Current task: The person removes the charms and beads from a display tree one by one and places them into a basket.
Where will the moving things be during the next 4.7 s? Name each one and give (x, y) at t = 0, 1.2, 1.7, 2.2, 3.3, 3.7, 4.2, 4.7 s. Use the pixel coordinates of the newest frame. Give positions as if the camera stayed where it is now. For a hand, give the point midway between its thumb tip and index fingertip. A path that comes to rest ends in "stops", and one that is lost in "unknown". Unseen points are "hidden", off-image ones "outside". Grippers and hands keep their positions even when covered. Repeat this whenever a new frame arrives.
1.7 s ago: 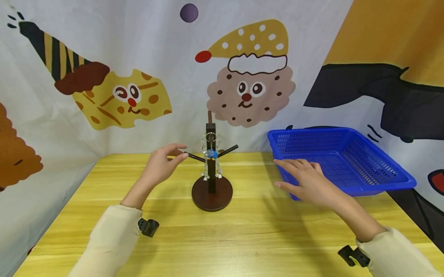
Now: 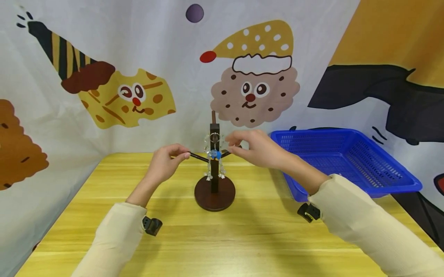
keyring with blue charm: (216, 150) (216, 150) (216, 150) (216, 154) (219, 162) (229, 163) (250, 162) (270, 162)
right hand: (227, 147) (221, 141) (221, 142) (221, 145) (226, 152) (237, 151) (259, 152) (279, 153)

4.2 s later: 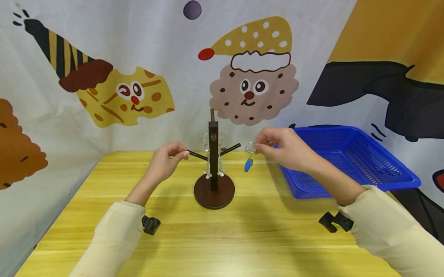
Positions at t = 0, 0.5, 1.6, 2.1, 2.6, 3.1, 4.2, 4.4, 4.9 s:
keyring with blue charm: (249, 159) (269, 159) (307, 173) (306, 178) hidden hidden hidden hidden hidden
right hand: (258, 149) (278, 150) (316, 163) (315, 171) (312, 165) (302, 157) (264, 159) (257, 161) (242, 169)

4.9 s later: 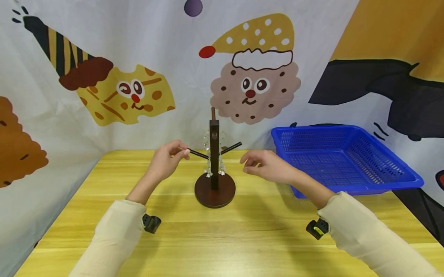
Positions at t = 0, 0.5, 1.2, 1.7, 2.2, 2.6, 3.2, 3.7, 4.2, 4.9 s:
clear bead bracelet: (221, 163) (221, 163) (221, 163) (221, 164) (223, 163) (225, 164) (228, 163) (231, 162) (233, 161) (236, 160)
right hand: (243, 168) (231, 171) (222, 167) (222, 168) (225, 169) (228, 171) (233, 171) (238, 171) (240, 171) (243, 169)

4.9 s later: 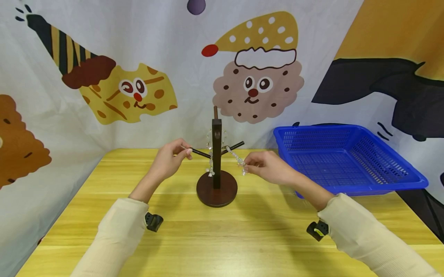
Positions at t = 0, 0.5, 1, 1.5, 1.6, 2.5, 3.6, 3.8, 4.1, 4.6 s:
clear bead bracelet: (238, 159) (240, 158) (244, 157) (248, 155) (248, 155) (257, 153) (279, 157) (286, 156) (299, 157) (318, 164)
right hand: (246, 169) (248, 167) (252, 164) (255, 161) (256, 160) (264, 154) (286, 152) (294, 151) (307, 153) (330, 161)

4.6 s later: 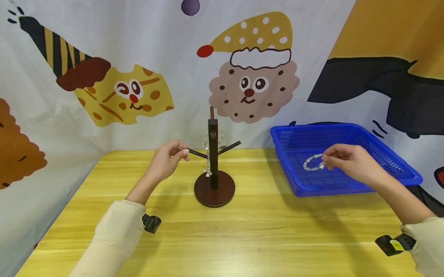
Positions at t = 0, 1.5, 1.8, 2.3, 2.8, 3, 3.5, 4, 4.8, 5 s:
clear bead bracelet: (314, 162) (310, 182) (310, 182) (310, 182) (310, 182) (310, 182) hidden hidden hidden hidden
left hand: (189, 151) (189, 152) (189, 152) (189, 152) (189, 151) (189, 151) (189, 151) (189, 151) (190, 145) (196, 144)
right hand: (325, 159) (320, 160) (307, 158) (283, 157) (265, 158) (259, 156) (244, 147) (239, 143) stops

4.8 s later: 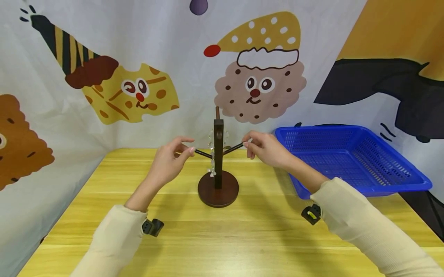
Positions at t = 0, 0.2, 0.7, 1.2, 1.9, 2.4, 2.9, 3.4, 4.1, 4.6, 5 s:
left hand: (195, 145) (202, 143) (218, 141) (223, 140) (225, 139) (221, 138) (216, 138) (216, 137) (207, 134) (197, 128) (193, 125)
right hand: (244, 145) (244, 145) (244, 145) (244, 146) (245, 146) (247, 149) (249, 154) (249, 154) (248, 158) (240, 164) (235, 167)

